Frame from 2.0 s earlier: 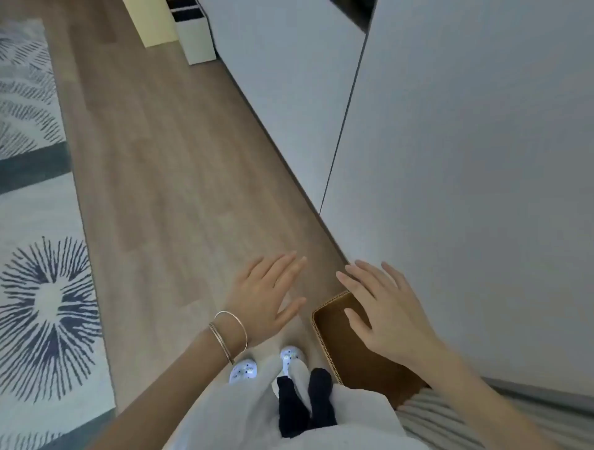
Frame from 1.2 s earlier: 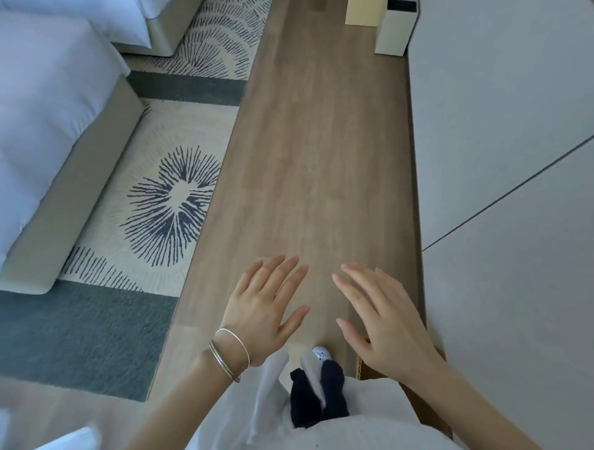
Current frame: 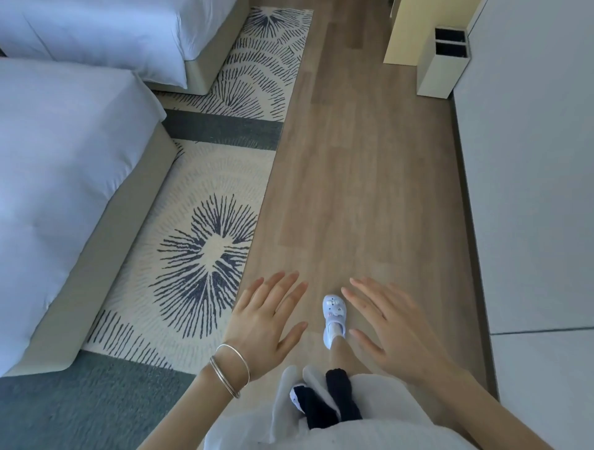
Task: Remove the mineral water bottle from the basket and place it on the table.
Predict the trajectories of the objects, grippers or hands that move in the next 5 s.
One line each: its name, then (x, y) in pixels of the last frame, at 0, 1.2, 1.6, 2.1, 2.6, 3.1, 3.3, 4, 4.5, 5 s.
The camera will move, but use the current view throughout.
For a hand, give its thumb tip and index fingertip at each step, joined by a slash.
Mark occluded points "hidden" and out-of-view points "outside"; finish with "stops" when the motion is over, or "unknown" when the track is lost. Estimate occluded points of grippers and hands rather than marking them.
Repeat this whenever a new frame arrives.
left hand: (304, 317)/(300, 285) (292, 43)/(289, 44) (286, 18)/(286, 14) outside outside outside outside outside outside outside
right hand: (354, 327)/(346, 288) (321, 53)/(316, 43) (313, 9)/outside outside outside outside outside outside outside outside

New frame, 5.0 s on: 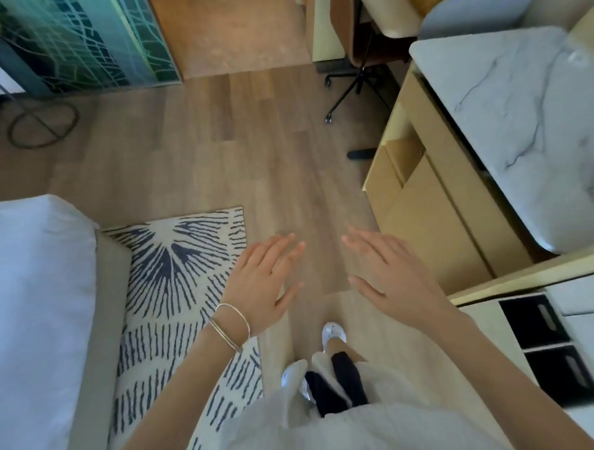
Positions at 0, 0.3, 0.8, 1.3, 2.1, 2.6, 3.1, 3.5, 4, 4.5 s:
left hand: (301, 277)/(297, 244) (315, 206)/(314, 180) (337, 98)/(335, 83) (318, 32)/(322, 23) outside outside outside outside outside outside
right hand: (351, 274)/(346, 236) (357, 203)/(352, 178) (369, 86)/(364, 72) (348, 39)/(347, 24) outside outside outside outside outside outside

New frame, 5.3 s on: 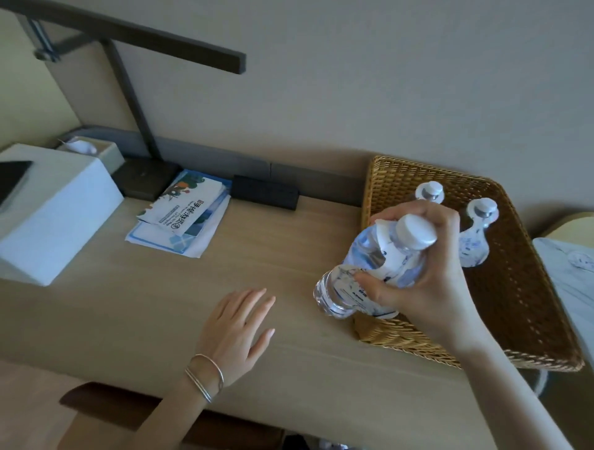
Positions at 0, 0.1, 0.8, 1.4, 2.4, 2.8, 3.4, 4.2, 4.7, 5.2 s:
clear water bottle with blue label: (373, 262) (331, 264) (248, 259) stops
clear water bottle with blue label: (428, 260) (428, 260) (428, 260) (428, 260) (420, 259) (432, 244) (331, 243) (300, 257) stops
left hand: (270, 325)/(268, 301) (244, 331)/(243, 311) (215, 359)/(220, 334) (293, 336)/(307, 313) (396, 307)/(387, 291) (366, 304)/(368, 284) (267, 338)/(278, 317) (253, 362)/(267, 340) (327, 327)/(343, 296) (423, 297)/(413, 275)
right hand: (356, 278)/(400, 214) (314, 275)/(347, 217) (224, 263)/(249, 223) (353, 274)/(371, 236) (413, 262)/(431, 224) (422, 251)/(444, 211) (324, 250)/(342, 194) (293, 271)/(301, 219) (391, 267)/(408, 233) (463, 281)/(481, 248)

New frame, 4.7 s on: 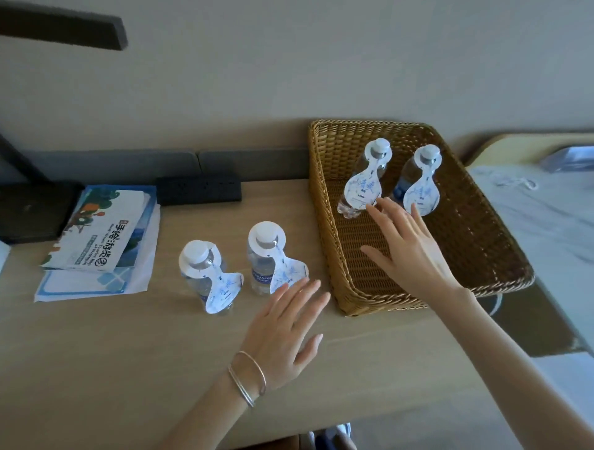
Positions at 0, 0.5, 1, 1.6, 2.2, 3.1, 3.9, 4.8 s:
clear water bottle with blue label: (364, 178) (364, 178) (364, 178) (360, 178) (384, 190) (266, 346) (145, 319) (149, 320)
white paper bottle neck tag: (363, 188) (363, 188) (363, 188) (362, 184) (394, 196) (264, 373) (97, 355) (94, 347)
left hand: (319, 330)/(326, 292) (400, 266)/(383, 243) (367, 211)/(340, 190) (366, 204)/(336, 181) (371, 230)/(351, 218) (199, 406)/(202, 373) (160, 446)/(165, 409) (373, 309)/(368, 276)
right hand: (364, 245)/(371, 205) (428, 235)/(435, 198) (419, 178)/(428, 143) (356, 176)/(359, 140) (386, 193)/(394, 158) (249, 384)/(244, 331) (107, 356)/(94, 281) (419, 269)/(433, 227)

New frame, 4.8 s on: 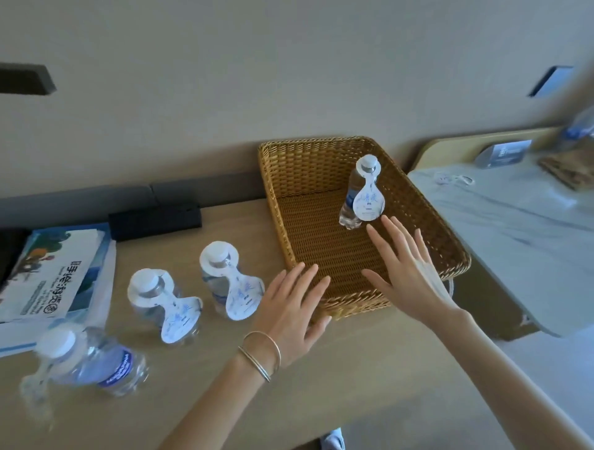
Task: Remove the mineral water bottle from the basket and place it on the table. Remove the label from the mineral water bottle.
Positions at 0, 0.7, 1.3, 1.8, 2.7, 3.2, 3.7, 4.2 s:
clear water bottle with blue label: (358, 192) (354, 196) (353, 197) (328, 218) (187, 359) (158, 379) (152, 379) (156, 374)
white paper bottle neck tag: (368, 200) (365, 207) (361, 210) (350, 243) (202, 409) (171, 415) (166, 417) (156, 402)
left hand: (326, 312)/(321, 282) (322, 226)/(300, 225) (322, 232)/(309, 225) (279, 288)/(275, 263) (149, 435)/(159, 393) outside/(167, 423) outside/(169, 427) outside/(170, 426)
right hand: (364, 269)/(371, 228) (346, 185)/(352, 153) (343, 194)/(348, 163) (316, 222)/(328, 163) (165, 368)/(164, 309) (148, 390)/(143, 346) (172, 389)/(182, 343) (150, 384)/(160, 334)

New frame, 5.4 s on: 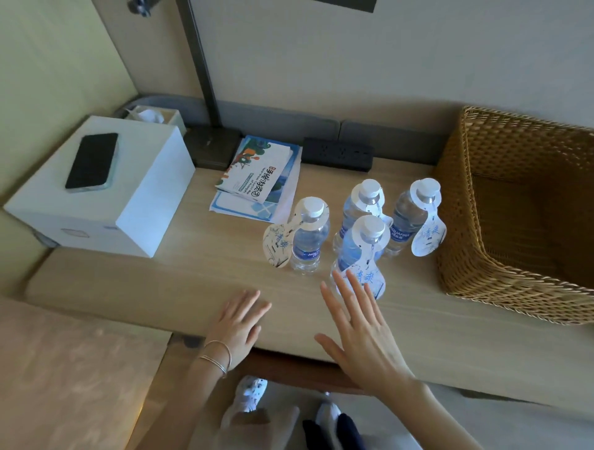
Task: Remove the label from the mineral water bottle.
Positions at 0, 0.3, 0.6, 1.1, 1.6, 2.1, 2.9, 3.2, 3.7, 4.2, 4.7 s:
clear water bottle with blue label: (358, 255) (358, 255) (358, 255) (358, 255) (358, 255) (358, 255) (358, 255) (358, 255) (358, 255) (361, 253) (407, 270)
white paper bottle neck tag: (279, 242) (279, 242) (276, 241) (262, 204) (245, 310) (264, 310) stops
white paper bottle neck tag: (367, 276) (367, 276) (367, 276) (367, 276) (367, 276) (367, 276) (341, 243) (290, 290) (279, 315) stops
left hand: (256, 326)/(267, 307) (233, 301)/(244, 287) (231, 297)/(243, 286) (228, 306)/(243, 287) (227, 308)/(244, 286) (255, 332)/(274, 325) (250, 329)/(270, 326) (250, 327)/(267, 323) (251, 335)/(270, 329) stops
right hand: (318, 329)/(326, 282) (280, 291)/(299, 257) (281, 260)/(287, 252) (280, 224)/(283, 221) (261, 321)/(268, 320) (351, 312)/(355, 306) (341, 274)/(351, 271) (297, 311)/(302, 311) (306, 307)/(330, 292) (355, 257)/(392, 224) (354, 257)/(402, 226)

